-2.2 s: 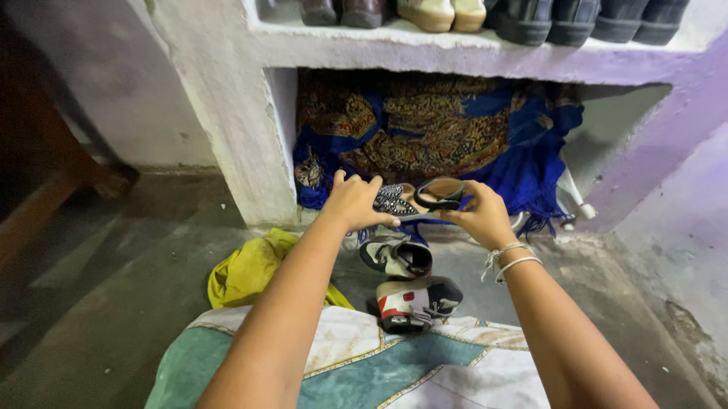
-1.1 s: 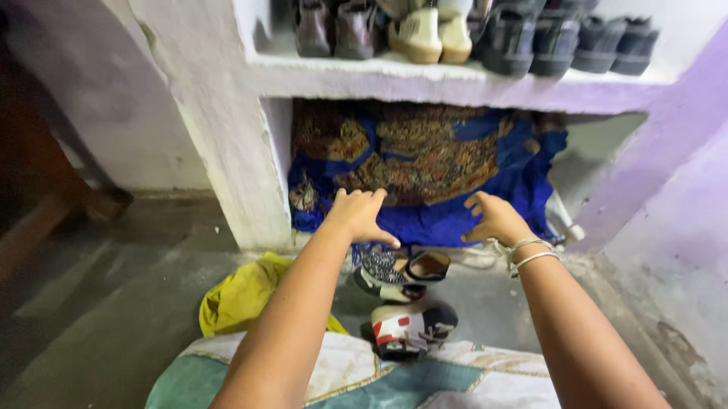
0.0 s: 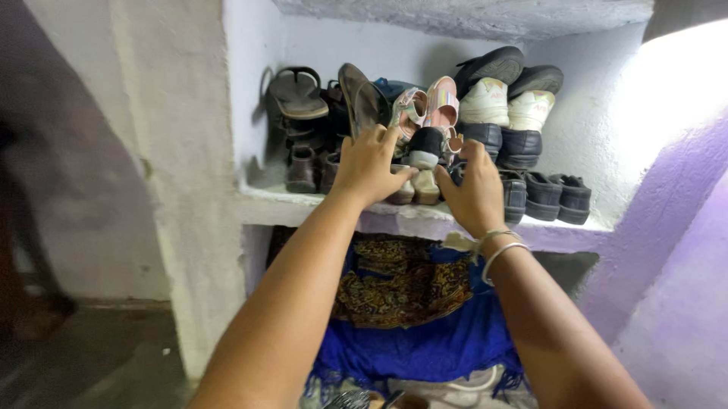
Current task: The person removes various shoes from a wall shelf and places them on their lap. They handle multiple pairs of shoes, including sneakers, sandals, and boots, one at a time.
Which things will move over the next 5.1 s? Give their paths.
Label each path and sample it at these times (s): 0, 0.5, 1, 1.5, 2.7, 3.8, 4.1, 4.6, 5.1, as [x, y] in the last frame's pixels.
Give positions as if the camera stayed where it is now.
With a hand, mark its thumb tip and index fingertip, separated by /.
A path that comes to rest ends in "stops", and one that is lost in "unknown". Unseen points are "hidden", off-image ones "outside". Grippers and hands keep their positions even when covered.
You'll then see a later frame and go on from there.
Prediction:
black sandal with white dotted pattern: [425, 147] [428, 144] [433, 156] [438, 149] [421, 148] [425, 142] [432, 134] [460, 126] [439, 238]
pink striped sandal: [444, 109] [444, 109] [457, 123] [464, 121] stops
left hand: [411, 173]/[397, 136] [415, 146]/[421, 126] [419, 140]/[410, 135] [417, 138]/[404, 127] [387, 125]/[365, 133] [391, 124]/[376, 119] [389, 126]/[369, 108] [423, 154]/[404, 101] [404, 270]/[375, 230]
right hand: [436, 170]/[462, 147] [421, 169]/[435, 128] [421, 169]/[449, 147] [439, 173]/[461, 141] [424, 167]/[464, 144] [424, 161]/[470, 134] [436, 155]/[485, 125] [471, 151]/[546, 98] [457, 277]/[511, 226]

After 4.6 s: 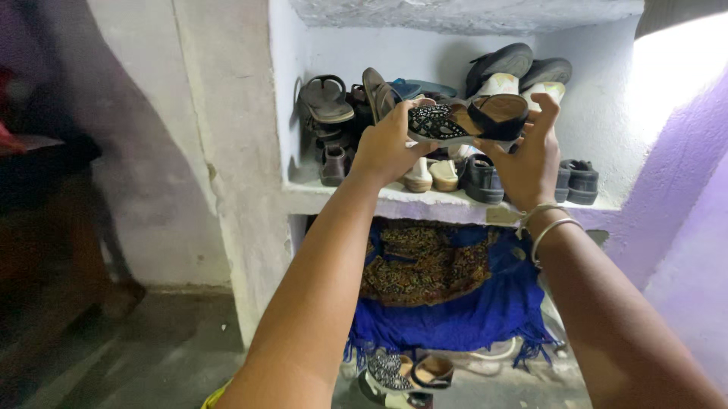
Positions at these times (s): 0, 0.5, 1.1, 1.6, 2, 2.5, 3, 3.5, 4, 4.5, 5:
black sandal with white dotted pattern: [466, 122] [452, 218] [438, 317] [425, 361] stops
cream and taupe shoe: [444, 174] [444, 174] [444, 174] [444, 174] [444, 174] [444, 174] [444, 174] [442, 172] [445, 176] [459, 185] [467, 180]
left hand: [435, 145]/[418, 104] [422, 242]/[397, 210] [413, 341]/[390, 307] [401, 387]/[384, 353] [393, 373]/[391, 336] [414, 264]/[407, 237] [423, 178]/[409, 158] [434, 183]/[409, 152] [434, 187]/[411, 151] [436, 195]/[433, 168] [457, 203]/[431, 157]
right hand: [474, 141]/[531, 97] [466, 244]/[508, 201] [447, 344]/[477, 304] [438, 384]/[456, 341] [461, 382]/[459, 331] [474, 285]/[479, 237] [462, 186]/[482, 153] [438, 183]/[457, 163] [444, 185]/[461, 181] [471, 203]/[486, 185] [501, 196]/[511, 177]

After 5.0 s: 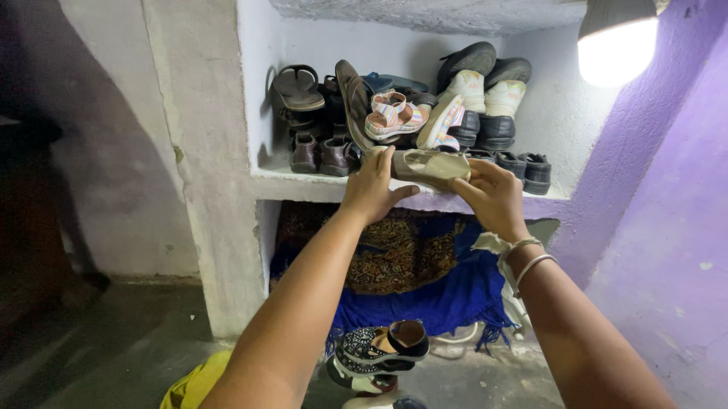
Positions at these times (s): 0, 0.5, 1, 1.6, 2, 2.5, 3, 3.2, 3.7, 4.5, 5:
cream and taupe shoe: [430, 168] [416, 195] [396, 282] [391, 319] hidden hidden hidden hidden hidden hidden hidden
left hand: [416, 188]/[392, 144] [386, 212]/[376, 172] [364, 299]/[360, 267] [366, 350]/[362, 318] [348, 296]/[354, 277] [361, 193]/[362, 177] [361, 150]/[368, 136] [364, 152]/[368, 138] [370, 152]/[363, 154] [376, 148]/[366, 150] [378, 150]/[376, 134]
right hand: [454, 181]/[464, 164] [441, 211]/[443, 191] [417, 291]/[417, 274] [415, 326]/[416, 297] [421, 303]/[435, 280] [415, 216]/[429, 197] [384, 169]/[403, 149] [375, 166]/[399, 150] [368, 182]/[392, 181] [371, 178]/[391, 170] [372, 179]/[390, 159]

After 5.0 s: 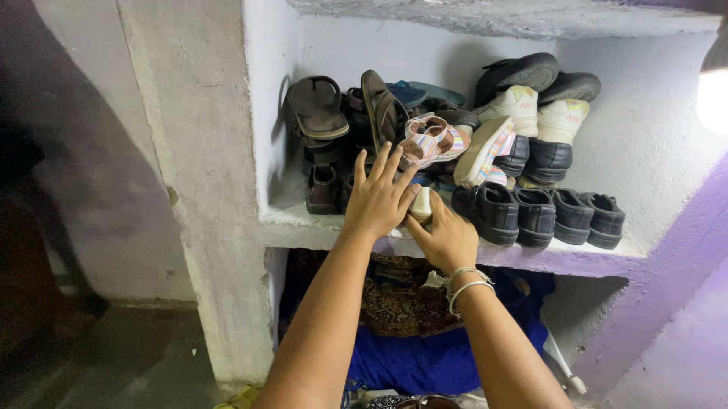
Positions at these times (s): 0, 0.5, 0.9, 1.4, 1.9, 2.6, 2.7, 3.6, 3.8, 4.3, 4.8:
left hand: [418, 186]/[414, 164] [420, 187]/[406, 184] stops
right hand: [408, 219]/[429, 193] [409, 219]/[434, 182] [408, 219]/[433, 182] [409, 219]/[435, 195] [410, 218]/[435, 196] [410, 216]/[430, 211] stops

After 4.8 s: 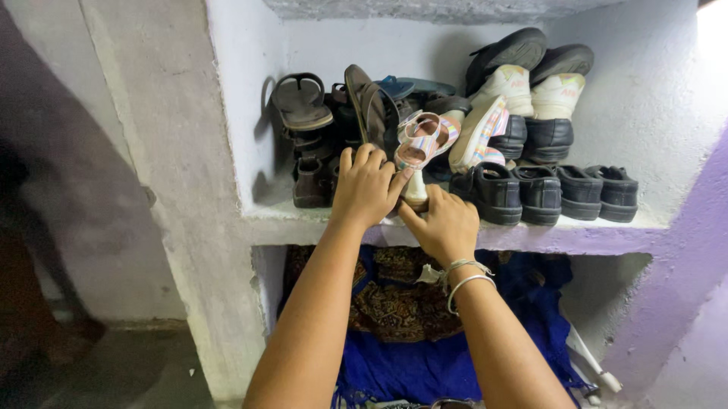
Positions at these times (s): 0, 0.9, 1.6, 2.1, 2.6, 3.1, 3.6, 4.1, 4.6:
cream and taupe shoe: [414, 190] [418, 191] [462, 182] [468, 225] [462, 320] outside outside outside outside
left hand: [409, 171]/[387, 174] [404, 163]/[391, 168] [432, 171]/[411, 165] [453, 267]/[406, 166] [434, 364]/[397, 284] outside/[397, 380] outside/[410, 408] outside/[407, 397] [379, 390]/[403, 355]
right hand: [400, 206]/[425, 203] [406, 208]/[431, 209] [478, 206]/[472, 191] [507, 278]/[506, 231] [508, 365]/[496, 300] outside/[475, 391] outside/[473, 397] outside/[476, 392] outside/[487, 358]

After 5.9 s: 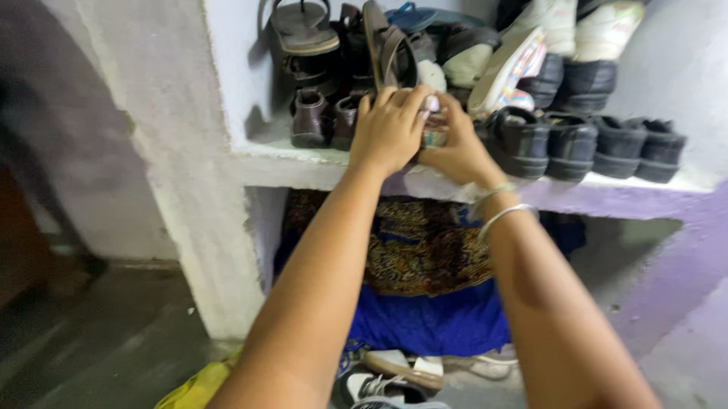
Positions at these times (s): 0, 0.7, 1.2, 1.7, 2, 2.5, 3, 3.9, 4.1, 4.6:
pink striped sandal: [432, 123] [431, 120] [431, 123] [437, 127] [456, 125] [504, 130] [523, 206] [429, 407] [428, 405] outside
left hand: [424, 111]/[427, 90] [427, 120]/[421, 102] [419, 124]/[417, 91] [406, 122]/[423, 97] [432, 138]/[424, 75] [418, 150]/[435, 104] [426, 251]/[462, 161] outside/[400, 374] outside/[404, 384] outside/[417, 374]
right hand: [417, 153]/[433, 94] [422, 143]/[432, 114] [424, 144]/[438, 110] [427, 147]/[442, 116] [440, 151]/[460, 112] [513, 169]/[538, 96] [559, 266]/[555, 171] outside/[447, 381] outside/[443, 389] outside/[442, 392]

